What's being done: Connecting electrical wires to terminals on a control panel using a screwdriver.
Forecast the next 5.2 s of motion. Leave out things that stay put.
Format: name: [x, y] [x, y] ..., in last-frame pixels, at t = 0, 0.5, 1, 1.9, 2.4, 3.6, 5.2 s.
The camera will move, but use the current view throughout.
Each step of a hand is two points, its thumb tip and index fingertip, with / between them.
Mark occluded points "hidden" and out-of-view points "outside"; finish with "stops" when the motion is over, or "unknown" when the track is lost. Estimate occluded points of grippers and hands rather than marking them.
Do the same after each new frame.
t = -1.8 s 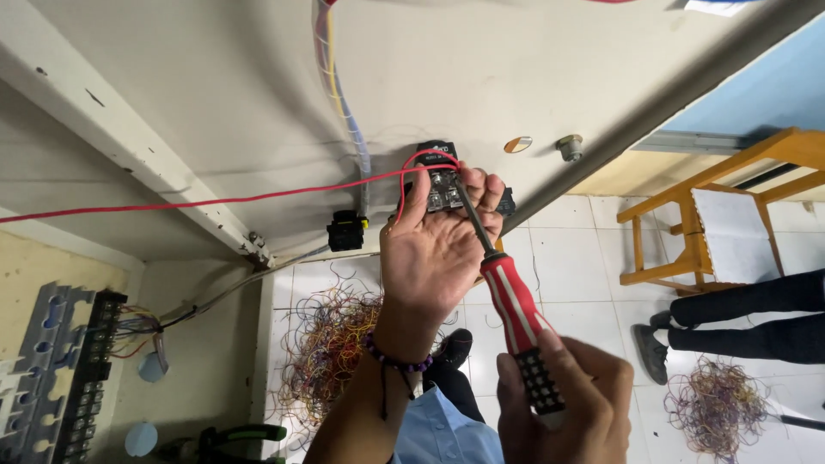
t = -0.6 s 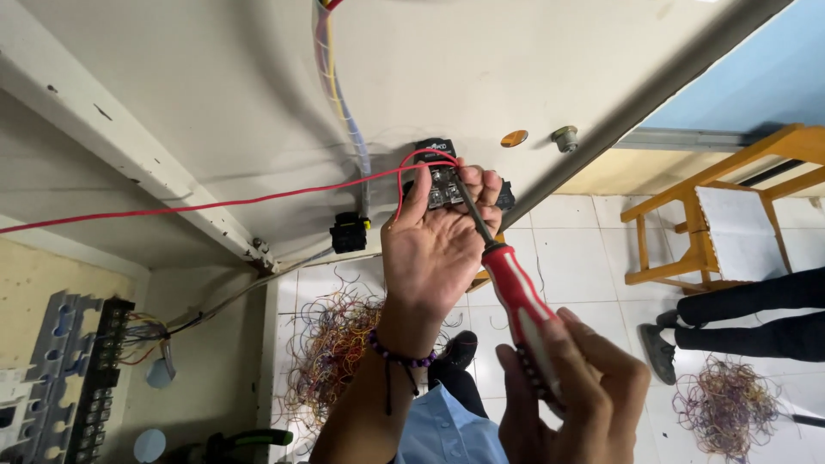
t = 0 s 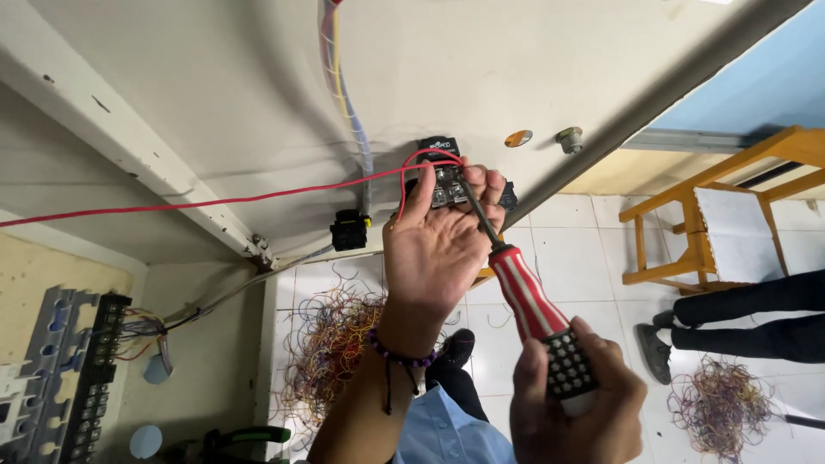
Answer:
red and white screwdriver: [520, 286] [516, 286] [523, 282] [519, 282] [518, 280] [539, 268] hidden
short red wire: [407, 159] [408, 159] [410, 159] [408, 157] [409, 155] [412, 155] [409, 191]
left hand: [431, 166]/[461, 169] [431, 167]/[460, 167] [432, 166]/[460, 167] [431, 163]/[461, 167] [431, 162]/[458, 165] [434, 163]/[459, 158] [429, 202]/[468, 198]
right hand: [535, 344]/[589, 334] [524, 344]/[577, 339] [564, 336]/[583, 331] [523, 334]/[585, 328] [512, 335]/[583, 327] [603, 310]/[587, 322] unknown

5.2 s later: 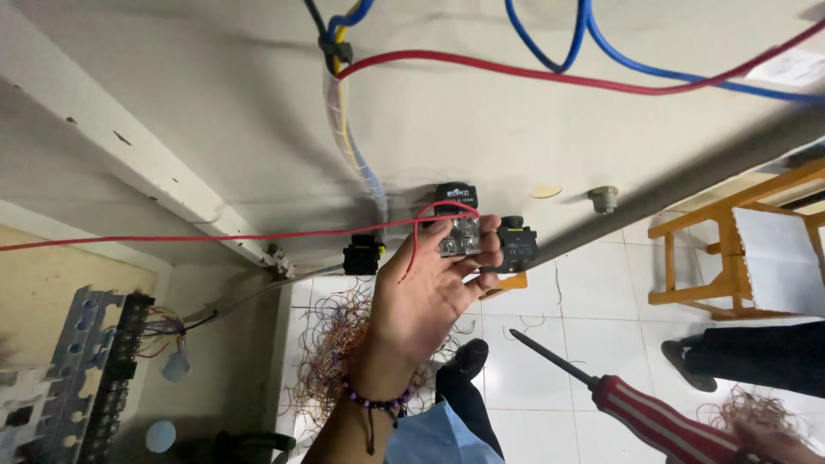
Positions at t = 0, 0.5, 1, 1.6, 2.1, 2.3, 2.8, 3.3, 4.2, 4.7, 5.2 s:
red and white screwdriver: hidden hidden [602, 415] [579, 365] [535, 315] [565, 317] [674, 382] [712, 298] [699, 271] [687, 264] [688, 265]
short red wire: [420, 213] [419, 240] [414, 244] [414, 243] [413, 254] [412, 252] [411, 264] [410, 304] [408, 278] [381, 270] [405, 280]
beige control panel door: [464, 122] [464, 122] [464, 122] [464, 122] [464, 122] [464, 122] [464, 122] [495, 172] [530, 158] [516, 157] [510, 161]
left hand: [439, 226]/[479, 222] [460, 265]/[495, 263] [451, 260]/[495, 266] [443, 257]/[484, 258] [437, 260]/[475, 256] [410, 272]/[444, 279] [409, 311]/[430, 298] [426, 379]/[434, 343] [431, 350]/[422, 342] [383, 342]/[388, 339] [429, 354]/[423, 345]

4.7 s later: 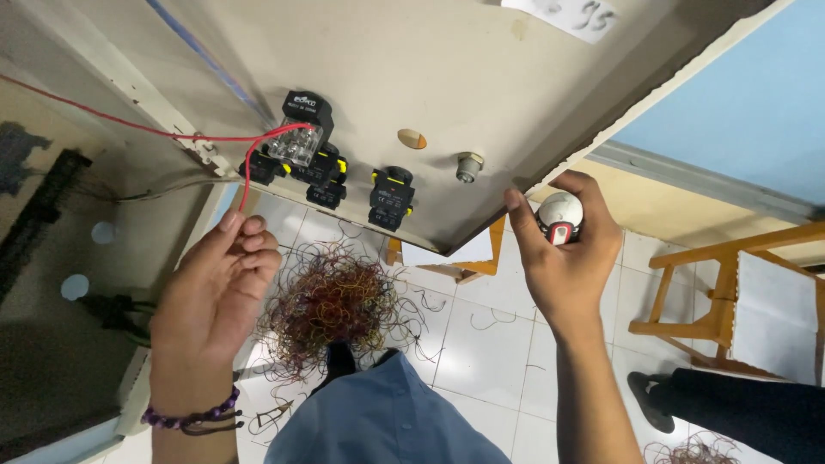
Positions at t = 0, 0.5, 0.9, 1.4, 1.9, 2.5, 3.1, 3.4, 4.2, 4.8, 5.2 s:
short red wire: [250, 151] [261, 160] [268, 159] [246, 134] [246, 133] [259, 151] [269, 154] [258, 149] [246, 141] [245, 136] [226, 103]
beige control panel door: [412, 71] [409, 74] [410, 72] [413, 68] [417, 67] [419, 68] [419, 63] [417, 60] [421, 61] [424, 60] [420, 51]
left hand: [237, 221]/[243, 220] [274, 241]/[273, 233] [283, 237]/[285, 231] [275, 241]/[282, 239] [220, 185]/[244, 188] [266, 238]/[283, 212] [308, 240]/[311, 216] [301, 227]/[304, 199] [254, 224]/[270, 182] [250, 207]/[255, 186] [257, 161]/[245, 134]
right hand: [514, 194]/[548, 195] [513, 194]/[548, 198] [515, 191]/[551, 199] [516, 190]/[552, 200] [518, 191]/[553, 199] [520, 188]/[553, 198] [519, 187]/[553, 196] [518, 185]/[550, 192] [521, 184]/[553, 191] [523, 182]/[553, 192] [524, 175]/[549, 185]

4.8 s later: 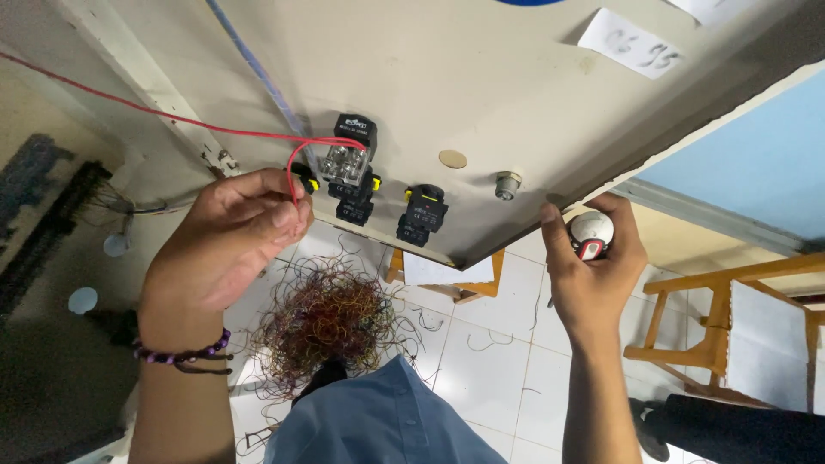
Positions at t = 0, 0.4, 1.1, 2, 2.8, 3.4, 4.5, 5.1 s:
red and white screwdriver: [590, 237] [588, 234] [581, 249] [462, 357] [373, 292] [349, 260] [326, 239] [328, 241]
short red wire: [294, 152] [289, 121] [295, 100] [293, 87] [290, 81] [295, 85] [294, 71] [296, 72]
beige control panel door: [451, 88] [444, 77] [403, 44] stops
left hand: [293, 220]/[297, 200] [313, 176]/[304, 150] [323, 136]/[307, 118] [317, 123]/[308, 111] [315, 116]/[300, 95] [314, 118]/[300, 103] [314, 102]/[308, 89] [312, 101]/[309, 91]
right hand: [551, 206]/[579, 217] [551, 200]/[575, 209] [555, 204]/[572, 219] [437, 418]/[483, 356] [350, 330]/[398, 335] [305, 317]/[310, 353] [261, 314]/[272, 316] [266, 326]/[279, 322]

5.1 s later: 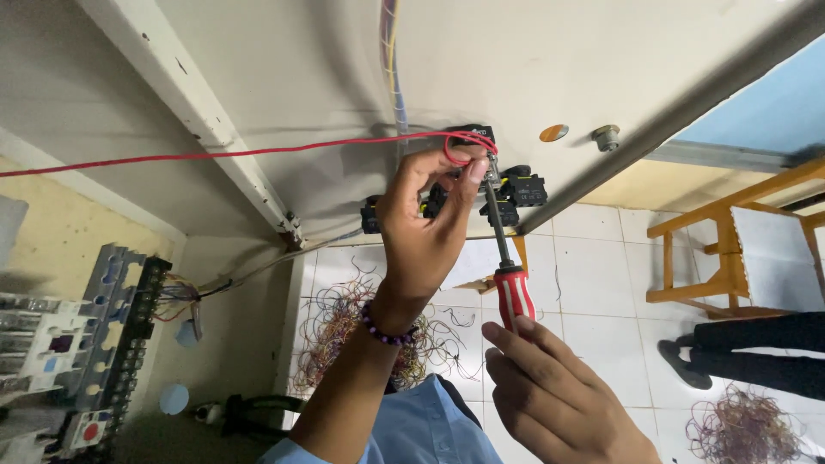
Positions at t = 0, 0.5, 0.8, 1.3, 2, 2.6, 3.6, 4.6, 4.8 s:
red and white screwdriver: [514, 299] [520, 296] [527, 290] [532, 286] [537, 278] [549, 276] [537, 272] stops
left hand: [478, 168]/[468, 158] [480, 168]/[469, 159] [479, 165]/[469, 154] [478, 159]/[466, 152] [475, 157]/[466, 145] [480, 153]/[464, 146] [475, 151]/[462, 143] [472, 154]/[460, 148] [473, 156]/[460, 151]
right hand: [492, 402]/[498, 394] [497, 393]/[507, 388] [506, 361]/[537, 364] [525, 346]/[519, 349] [533, 327]/[517, 337] [543, 331]/[588, 332] [525, 323]/[541, 328] [518, 341]/[531, 336] [521, 340]/[549, 332]

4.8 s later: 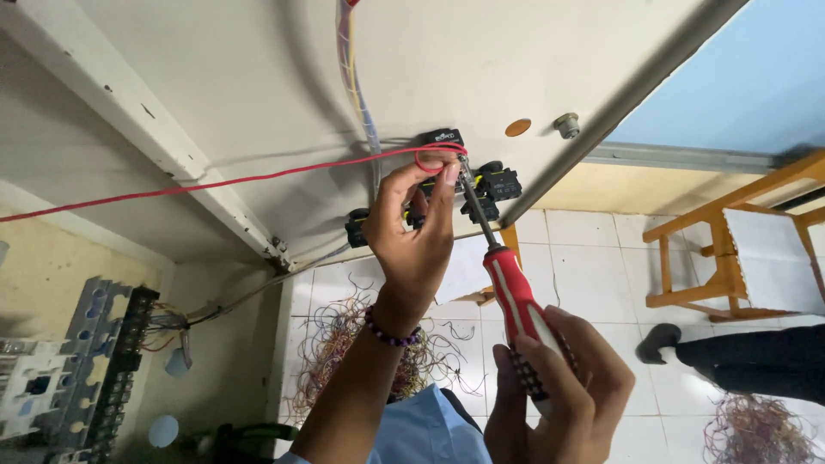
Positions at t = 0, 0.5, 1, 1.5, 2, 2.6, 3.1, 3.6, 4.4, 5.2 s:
red and white screwdriver: [512, 286] [598, 361] [507, 221] [508, 212] [508, 232] [539, 346] [538, 354] [544, 356] [552, 360] [555, 365]
short red wire: [416, 155] [420, 156] [420, 158] [422, 158] [424, 166] [427, 165] [429, 163] [432, 168] [441, 177] [438, 167]
left hand: [449, 172]/[435, 167] [452, 177]/[438, 168] [455, 179]/[439, 170] [456, 179]/[439, 169] [457, 187]/[439, 176] [454, 187]/[446, 179] [456, 185]/[444, 174] [450, 189]/[446, 180] [454, 200]/[462, 197] [425, 200]/[461, 196]
right hand: [502, 351]/[526, 342] [649, 355]/[675, 352] [473, 188]/[476, 189] [471, 183]/[477, 194] [469, 197]/[473, 209] [546, 260]/[549, 274] [549, 269]/[552, 282] [557, 272]/[558, 284] [562, 278]/[561, 292] [563, 282]/[562, 298]

